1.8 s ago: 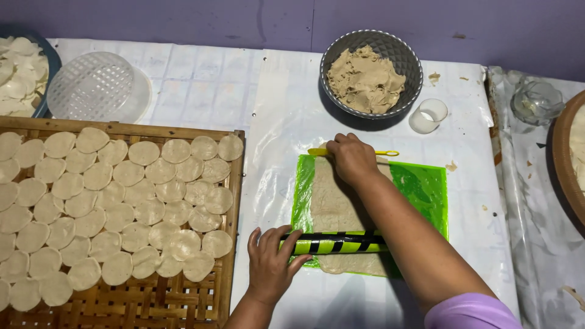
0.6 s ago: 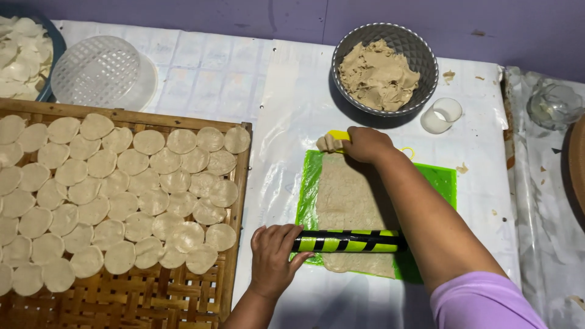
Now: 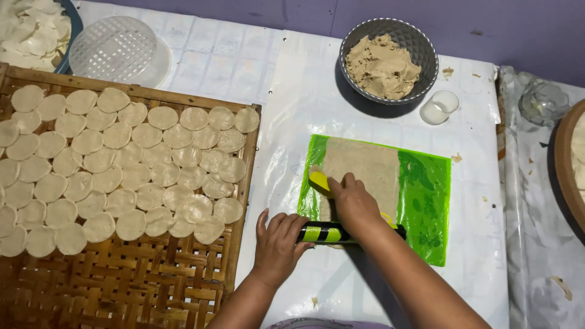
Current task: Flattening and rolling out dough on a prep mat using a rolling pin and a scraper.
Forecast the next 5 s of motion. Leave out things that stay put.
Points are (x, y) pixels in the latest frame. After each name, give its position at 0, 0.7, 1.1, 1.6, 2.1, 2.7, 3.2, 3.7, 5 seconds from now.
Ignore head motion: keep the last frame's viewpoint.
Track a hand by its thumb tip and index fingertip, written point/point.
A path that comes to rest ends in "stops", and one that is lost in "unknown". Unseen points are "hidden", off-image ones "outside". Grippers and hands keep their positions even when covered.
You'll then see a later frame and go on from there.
green and black striped rolling pin: (340, 233) (337, 225) (331, 214) (331, 186) (329, 201) (326, 185) (329, 201) (317, 237) (278, 170)
yellow plastic spatula: (331, 190) (443, 239) (443, 239) (443, 239) (443, 239) (443, 239) (443, 239) (443, 239) (463, 111)
small dough scrap: (316, 171) (321, 182) (321, 182) hidden hidden hidden hidden hidden hidden
left hand: (312, 244)/(306, 218) (316, 240)/(312, 212) (311, 222)/(307, 196) (314, 151)/(310, 136) (311, 178)/(306, 156) (310, 166)/(303, 146) (319, 168)/(307, 142) (304, 250)/(299, 219) (344, 171)/(339, 148)
right hand: (338, 199)/(331, 180) (366, 243)/(369, 214) (352, 228)/(362, 202) (357, 167)/(362, 151) (346, 200)/(361, 176) (346, 176)/(366, 156) (364, 166)/(377, 152) (351, 256)/(366, 226) (469, 118)/(467, 122)

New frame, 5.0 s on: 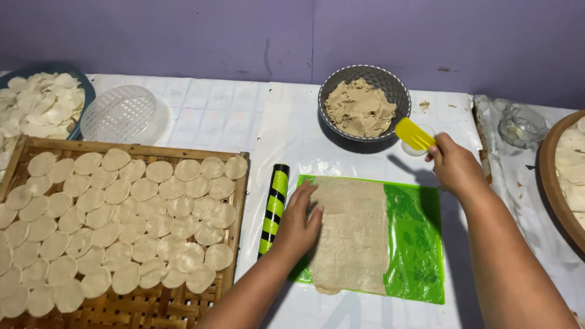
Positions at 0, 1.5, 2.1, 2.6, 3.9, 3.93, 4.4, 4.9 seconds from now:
yellow plastic spatula: (428, 143) (362, 125) (365, 118) (350, 127) (346, 202) (345, 202) (311, 210) (314, 200)
scoop of beige dough: hidden hidden (338, 115) (339, 119) (336, 193) (334, 193) (306, 197) (303, 204)
left hand: (320, 209)/(315, 188) (339, 124)/(320, 114) (333, 121)/(311, 108) (334, 123)/(318, 107) (297, 234)/(270, 211) (295, 234)/(270, 212) (289, 236)/(268, 224) (290, 237)/(271, 226)
right hand: (435, 149)/(434, 152) (363, 125)/(362, 131) (367, 115)/(370, 118) (350, 120)/(352, 126) (351, 200)/(349, 209) (350, 201)/(348, 207) (322, 233)/(310, 205) (321, 217)/(313, 195)

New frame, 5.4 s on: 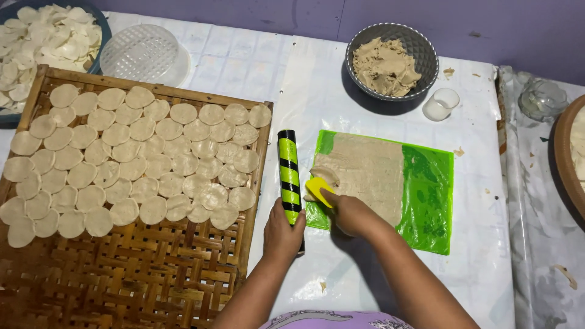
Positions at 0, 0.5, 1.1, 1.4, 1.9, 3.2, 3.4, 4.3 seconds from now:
green and black striped rolling pin: (291, 190) (289, 191) (319, 200) (348, 200) (339, 189) (337, 184) (336, 195) (337, 222)
yellow plastic spatula: (325, 195) (331, 193) (478, 246) (476, 258) stops
scoop of beige dough: (320, 181) (317, 191) (318, 196) (319, 200) (320, 205) (320, 205) (320, 205) hidden
left hand: (303, 212)/(283, 200) (303, 213)/(282, 201) (304, 228)/(296, 202) (320, 207)/(329, 182) (315, 179)/(310, 160) (315, 150)/(301, 134) (309, 171)/(303, 151) (311, 210)/(303, 184)
right hand: (333, 214)/(323, 194) (341, 211)/(328, 190) (464, 257)/(476, 239) (369, 216)/(366, 187) (345, 198)/(366, 177) (357, 153)/(367, 140) (351, 172)/(356, 157) (350, 207)/(353, 187)

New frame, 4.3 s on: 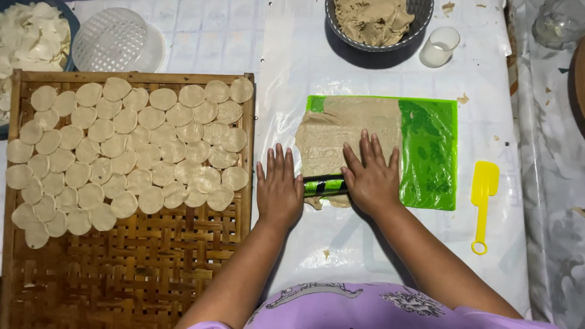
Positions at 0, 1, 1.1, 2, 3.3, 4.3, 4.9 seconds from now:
green and black striped rolling pin: (325, 186) (335, 154) (335, 150) (330, 122) (333, 121) (324, 122) (336, 158)
left hand: (300, 176)/(289, 151) (305, 156)/(297, 135) (306, 145)/(296, 123) (301, 110)/(292, 96) (306, 111)/(295, 94) (285, 82)/(271, 58) (307, 132)/(298, 115)
right hand: (342, 168)/(344, 147) (350, 162)/(368, 139) (351, 145)/(369, 127) (340, 116)/(361, 99) (341, 113)/(356, 101) (368, 143)/(364, 115) (354, 130)/(364, 117)

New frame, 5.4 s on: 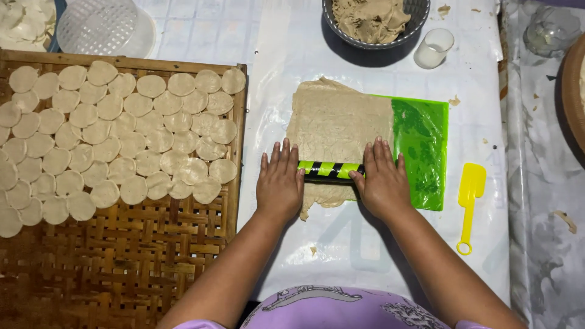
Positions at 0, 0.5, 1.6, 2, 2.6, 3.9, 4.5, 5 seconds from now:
green and black striped rolling pin: (331, 171) (335, 178) (342, 195) (347, 188) (347, 211) (343, 97) (471, 96) (505, 133)
left hand: (303, 169)/(296, 148) (303, 149)/(297, 128) (301, 200)/(309, 181) (326, 191)/(316, 163) (306, 212)/(311, 194) (308, 34)/(296, 14) (282, 174)/(276, 149) (278, 174)/(268, 152)
right hand: (352, 172)/(368, 147) (355, 148)/(365, 130) (377, 213)/(370, 186) (369, 195)/(382, 166) (382, 228)/(377, 200) (351, 111)/(353, 84) (469, 133)/(499, 108) (479, 189)/(494, 177)

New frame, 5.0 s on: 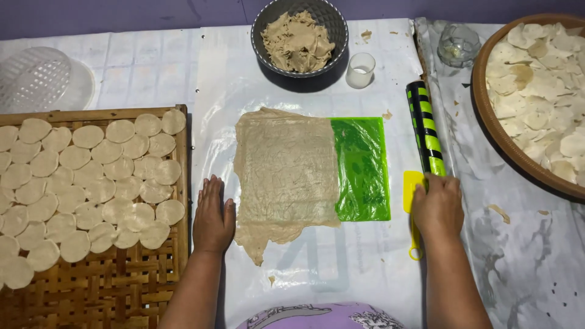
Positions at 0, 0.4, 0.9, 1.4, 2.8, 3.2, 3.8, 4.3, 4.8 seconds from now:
green and black striped rolling pin: (428, 139) (416, 135) stops
yellow plastic spatula: (411, 210) (421, 197) (342, 230) (279, 217) (366, 232) (290, 233) (319, 208) (353, 170) (352, 114)
ragged strip of dough: hidden hidden hidden (261, 234) (261, 234) (257, 235) (294, 201) (335, 157) (337, 157)
left hand: (231, 201)/(220, 181) (225, 201)/(216, 181) (224, 199)/(217, 180) (218, 198)/(217, 179) (220, 198)/(219, 179) (215, 198)/(215, 178) stops
right hand: (416, 190)/(427, 177) (422, 219)/(429, 205) (345, 232)/(343, 230) (276, 217)/(279, 219) (367, 233)/(380, 232) (295, 234)/(308, 232) (320, 217)/(321, 214) (367, 187)/(356, 166) (358, 114)/(355, 116)

